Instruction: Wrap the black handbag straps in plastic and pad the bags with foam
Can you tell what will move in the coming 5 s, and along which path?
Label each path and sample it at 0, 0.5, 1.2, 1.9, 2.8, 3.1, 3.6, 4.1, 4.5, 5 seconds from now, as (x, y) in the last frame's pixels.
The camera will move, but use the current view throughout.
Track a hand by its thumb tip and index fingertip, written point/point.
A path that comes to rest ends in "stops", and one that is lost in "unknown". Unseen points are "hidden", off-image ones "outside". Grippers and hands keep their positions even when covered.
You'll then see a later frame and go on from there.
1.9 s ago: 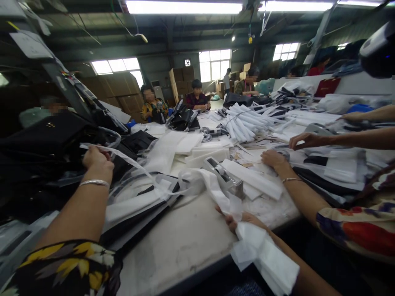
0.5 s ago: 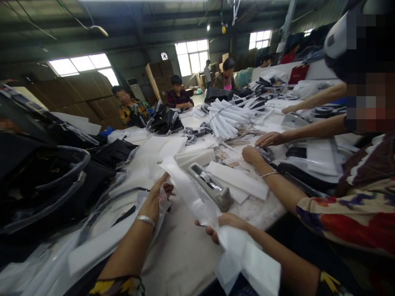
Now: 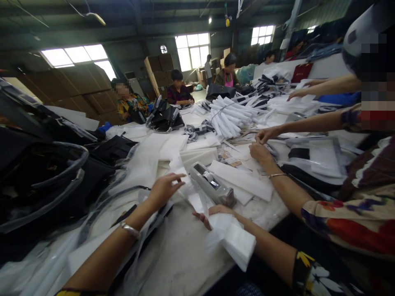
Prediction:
bunch of translucent white plastic strips: (202, 205) (207, 211) stops
narrow clear plastic strip: (141, 243) hidden hidden (146, 261) (108, 295) outside hidden hidden hidden hidden
black handbag with white foam padding: (105, 243) (105, 243) (105, 243) (105, 243) (105, 243) (105, 243) (105, 243) (105, 243) (117, 245) (121, 236)
left hand: (183, 182)/(181, 175) (199, 196)/(198, 191) (200, 196)/(199, 190) (144, 218)/(142, 174) outside/(5, 266) outside unknown
right hand: (207, 215)/(198, 215) (231, 224)/(226, 217) (223, 230)/(221, 229) (138, 275)/(143, 239) outside outside outside (217, 290)/(204, 284) (167, 235)/(147, 226) (162, 212)/(170, 192)

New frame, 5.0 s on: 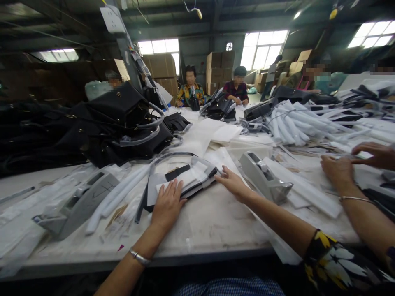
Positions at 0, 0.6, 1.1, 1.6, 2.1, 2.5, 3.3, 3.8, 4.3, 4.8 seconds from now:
black handbag with white foam padding: (180, 178) (180, 180) (177, 177) (179, 177) (177, 175) (179, 176) (178, 176) (194, 191) (205, 196) (202, 201)
wide translucent plastic strip: hidden hidden hidden (245, 201) (229, 204) (214, 235) (206, 268) (206, 268) (206, 268) (189, 172)
left hand: (183, 198)/(182, 183) (180, 203)/(174, 183) (165, 200)/(160, 183) (166, 200)/(162, 182) (165, 199)/(160, 180) (165, 199)/(160, 180) (164, 199)/(161, 181) (186, 216)/(190, 195) (189, 220)/(202, 203) (193, 221)/(208, 210)
right hand: (214, 176)/(219, 166) (195, 181)/(196, 177) (242, 205)/(234, 193) (242, 194)/(237, 193) (225, 201)/(225, 198) (213, 222)/(206, 215) (188, 204)/(185, 194) (197, 206)/(192, 203) (209, 216)/(203, 211) (193, 176)/(196, 179)

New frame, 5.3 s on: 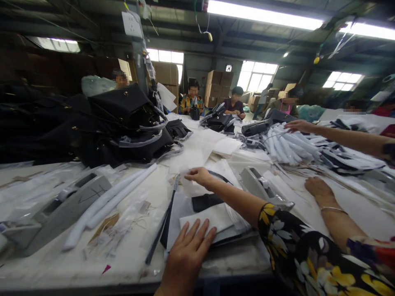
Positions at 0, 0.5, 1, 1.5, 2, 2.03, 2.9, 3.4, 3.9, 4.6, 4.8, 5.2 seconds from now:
wide translucent plastic strip: (187, 183) (193, 175) (203, 219) (208, 231) (206, 238) (206, 237) (214, 250) outside outside (192, 232) (192, 230) (199, 224)
left hand: (201, 242)/(216, 229) (202, 242)/(218, 228) (203, 241)/(207, 231) (201, 242)/(201, 224) (192, 243)/(209, 229) (191, 243)/(209, 229) (192, 244)/(209, 230) (193, 249)/(212, 233) (194, 247)/(210, 233) (191, 265)/(201, 251) (193, 264)/(201, 252) (202, 255)/(206, 232)
right hand: (183, 176)/(186, 178) (187, 166)/(189, 166) (210, 233)/(199, 233) (212, 240)/(200, 242) (204, 202)/(196, 197) (201, 203)/(195, 197) (229, 247)/(213, 233) (224, 293)/(213, 289) outside (195, 218)/(191, 220) (193, 217)/(195, 216) (191, 210)/(194, 203)

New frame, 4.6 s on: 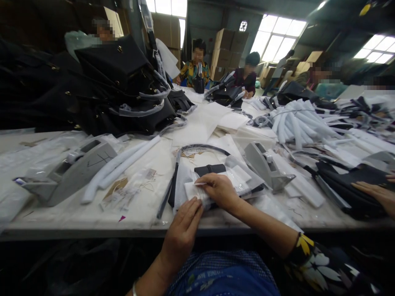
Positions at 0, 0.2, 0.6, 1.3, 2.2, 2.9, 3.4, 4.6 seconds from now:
wide translucent plastic strip: (197, 192) (199, 193) (201, 187) (203, 184) (204, 183) (200, 185) (195, 189) (196, 185)
piece of clear tape: hidden hidden hidden hidden (294, 186) (228, 191) (195, 188) (194, 179)
left hand: (195, 219)/(204, 209) (197, 218)/(204, 210) (205, 212)/(209, 195) (206, 211)/(212, 194) (206, 213)/(215, 196) (202, 210)/(208, 194) stops
right hand: (199, 184)/(195, 185) (197, 184)/(199, 183) (195, 178)/(198, 172) (274, 159)/(277, 167) (298, 185)/(293, 190) (248, 193)/(245, 193) (197, 185)/(198, 184) (193, 182)/(186, 171)

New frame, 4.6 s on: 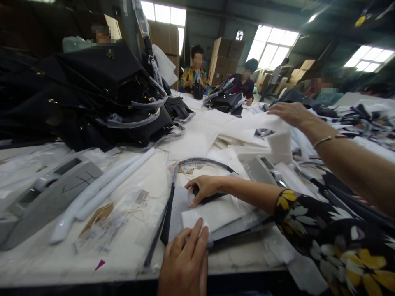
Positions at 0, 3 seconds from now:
black handbag with white foam padding: (211, 212) (211, 196)
left hand: (201, 249)/(208, 229) (167, 148)/(174, 155)
right hand: (192, 209)/(184, 191) (279, 128)/(269, 114)

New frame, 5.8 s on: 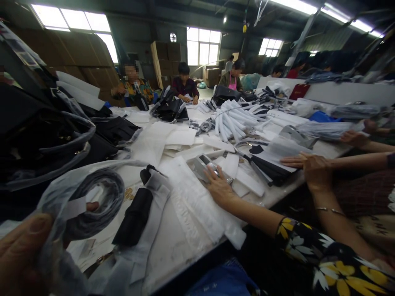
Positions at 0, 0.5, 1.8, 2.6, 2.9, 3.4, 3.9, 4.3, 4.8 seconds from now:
black handbag with white foam padding: hidden (124, 237) (119, 247) (127, 241) (118, 256) (113, 285) (117, 290) stops
coiled black strap in plastic: hidden (97, 202) (99, 201) (103, 200) (104, 201) (92, 215) (101, 210) (105, 209) (108, 204)
piece of tan translucent tape: hidden hidden (184, 176) (195, 177) (162, 195) (141, 225) (132, 206) (62, 214) (51, 210)
right hand: (209, 186)/(201, 183) (198, 187)/(197, 180) (196, 179)/(193, 176) (205, 188)/(202, 184) (181, 205)/(171, 204) (163, 220)/(159, 213) (136, 213)/(142, 207) (114, 218)/(102, 221) (101, 221)/(92, 226)

